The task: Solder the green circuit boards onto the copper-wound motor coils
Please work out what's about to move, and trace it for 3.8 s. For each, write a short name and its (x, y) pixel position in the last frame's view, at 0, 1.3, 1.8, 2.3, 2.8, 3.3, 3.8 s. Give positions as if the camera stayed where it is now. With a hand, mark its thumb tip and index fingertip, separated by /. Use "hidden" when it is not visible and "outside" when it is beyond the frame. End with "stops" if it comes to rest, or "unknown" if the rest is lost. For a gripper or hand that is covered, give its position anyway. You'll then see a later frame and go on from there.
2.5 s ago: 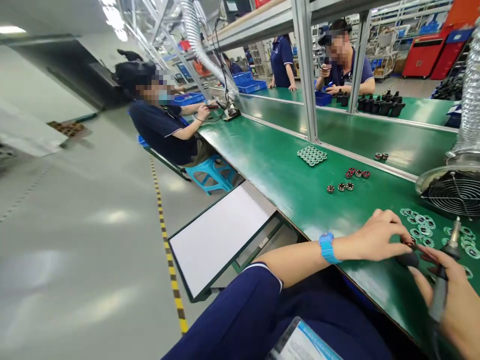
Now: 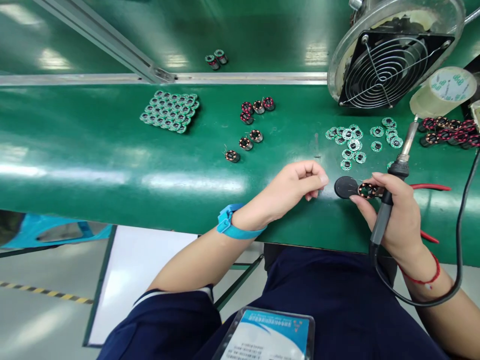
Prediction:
soldering iron: (390, 195) (383, 190) (379, 195) (396, 187) (370, 190) (369, 186) (371, 185)
copper-wound motor coil: (367, 190) (349, 188) (348, 188) (348, 188) (340, 187) (342, 190) hidden
round green circuit board: (346, 165) (353, 180) (352, 187) (365, 182) (346, 189) (349, 187) (348, 183)
left hand: (330, 181)/(321, 187) (358, 177)/(361, 161) (356, 185)/(356, 167) (343, 191)/(351, 184) (335, 189)/(341, 184) (340, 185)/(342, 189) (342, 187)/(344, 190)
right hand: (353, 200)/(375, 173) (357, 193)/(368, 169) (353, 197)/(352, 181) (362, 194)/(383, 162) (348, 198)/(347, 177) (348, 197)/(349, 169) (351, 191)/(353, 167)

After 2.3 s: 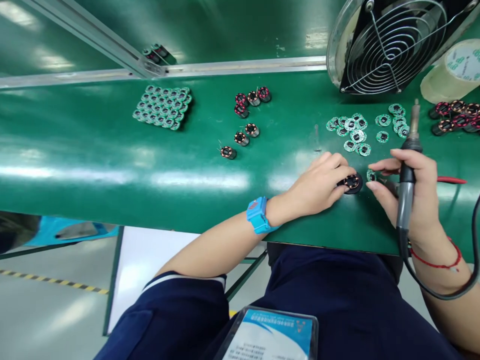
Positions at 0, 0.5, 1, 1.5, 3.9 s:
soldering iron: (407, 182) (376, 185) (375, 181) (377, 180) hidden
round green circuit board: (371, 177) (349, 184) (353, 182) stops
left hand: (347, 187)/(355, 179) (338, 184)/(344, 179) (343, 180)/(345, 185) (345, 182)/(348, 186) (340, 179)/(342, 184)
right hand: (367, 189)/(392, 154) (352, 194)/(350, 171) (352, 193)/(353, 162) (355, 186)/(358, 160) unknown

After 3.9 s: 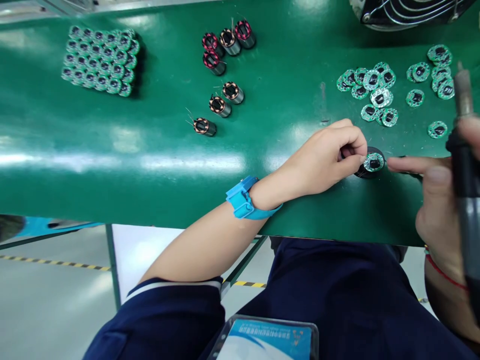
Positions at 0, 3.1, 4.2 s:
soldering iron: hidden (469, 128) (413, 176)
left hand: (356, 159)/(359, 165) (350, 158)/(356, 168) (362, 169)/(364, 174)

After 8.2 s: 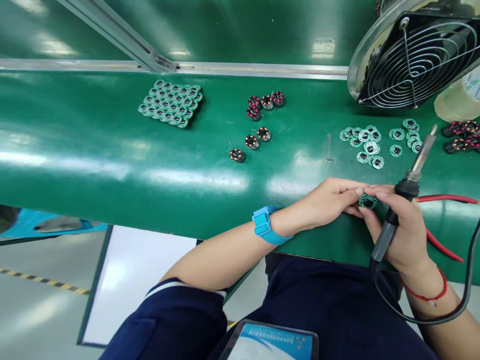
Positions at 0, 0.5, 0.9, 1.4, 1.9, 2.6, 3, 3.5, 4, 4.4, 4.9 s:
soldering iron: (397, 205) (403, 206) (403, 207) (420, 219) (412, 211) (399, 212) (414, 211) (392, 212) (412, 210) (406, 208) (391, 207)
copper-wound motor coil: (365, 205) (329, 138) (320, 103) stops
round green circuit board: (367, 201) (334, 137) (321, 96) stops
red-wound motor coil: (277, 98) (277, 98) (307, 130) (375, 202) (381, 199) (372, 202) (380, 198) (365, 203) (379, 201) (377, 201) (369, 198)
left hand: (369, 193)/(385, 194) (332, 142)/(335, 136) (291, 102)/(281, 82) (372, 207)/(384, 199) (383, 203)/(364, 206) (375, 198)/(364, 198) (362, 187)/(361, 193) (360, 195)/(356, 197) (375, 200)/(362, 201) (368, 184)/(355, 187) (352, 162)/(343, 169)
right hand: (363, 213)/(373, 198) (367, 211)/(388, 182) (372, 206)/(387, 178) (378, 217)/(400, 185) (368, 213)/(393, 191) (364, 214)/(378, 192) (370, 213)/(394, 190) (361, 217)/(368, 197) (369, 217)/(390, 193) (365, 214)/(382, 190) (364, 206)/(366, 188)

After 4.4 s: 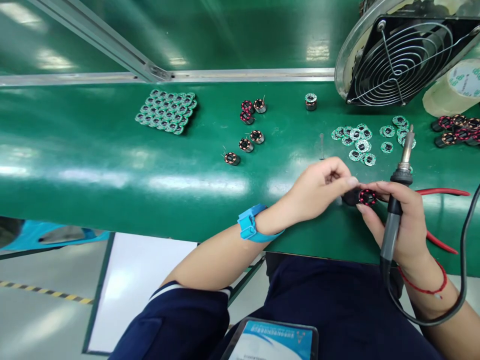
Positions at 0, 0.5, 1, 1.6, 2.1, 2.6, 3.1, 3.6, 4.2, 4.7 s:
soldering iron: (396, 203) (383, 203) (403, 198) (398, 207) (403, 204) (421, 199) (385, 203) (381, 197) stops
red-wound motor coil: (367, 197) (360, 195) (362, 196) (362, 196) (362, 196) (359, 193) (354, 187) (348, 195) (351, 197) (351, 198)
round green circuit board: (355, 155) (355, 155) (357, 156) (372, 184) (368, 188) (386, 189) (356, 200) (356, 192) (359, 192) (358, 188)
left hand: (358, 181)/(346, 185) (341, 160)/(333, 168) (348, 159)/(349, 157) (376, 185)/(376, 177) (369, 191)/(368, 174) (353, 202)/(367, 185) (347, 197)/(355, 189) (347, 189)/(349, 193) (349, 191)/(352, 195) (351, 192)/(353, 194)
right hand: (358, 211)/(372, 186) (357, 204)/(358, 185) (379, 198)/(384, 173) (374, 201)/(382, 180) (362, 207)/(384, 186) (376, 201)/(407, 175) (357, 210)/(366, 182) (359, 203)/(359, 178) (359, 202)/(354, 178) (361, 198)/(363, 175)

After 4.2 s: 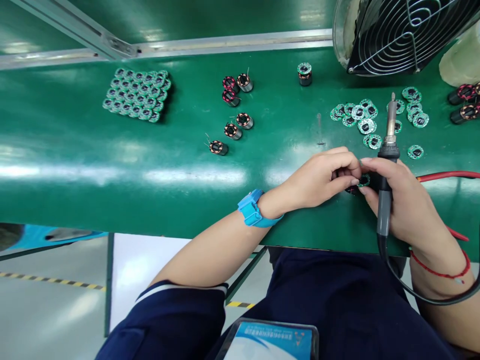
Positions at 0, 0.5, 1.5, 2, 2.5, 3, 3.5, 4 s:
soldering iron: (386, 180) (390, 182) (417, 201) (406, 199) (419, 189) (383, 196) (386, 207) (391, 202)
left hand: (352, 179)/(355, 184) (354, 180)/(357, 182) (346, 176)/(348, 181) (345, 176)/(348, 181) (344, 176)/(348, 181) (343, 182)/(349, 183) (355, 182)/(352, 186) (351, 178)/(352, 183)
right hand: (363, 191)/(358, 164) (365, 186)/(370, 160) (462, 217)/(436, 184) (435, 208)/(418, 185) (389, 192)/(407, 161) (361, 189)/(359, 159) (366, 203)/(358, 183) (371, 196)/(365, 175)

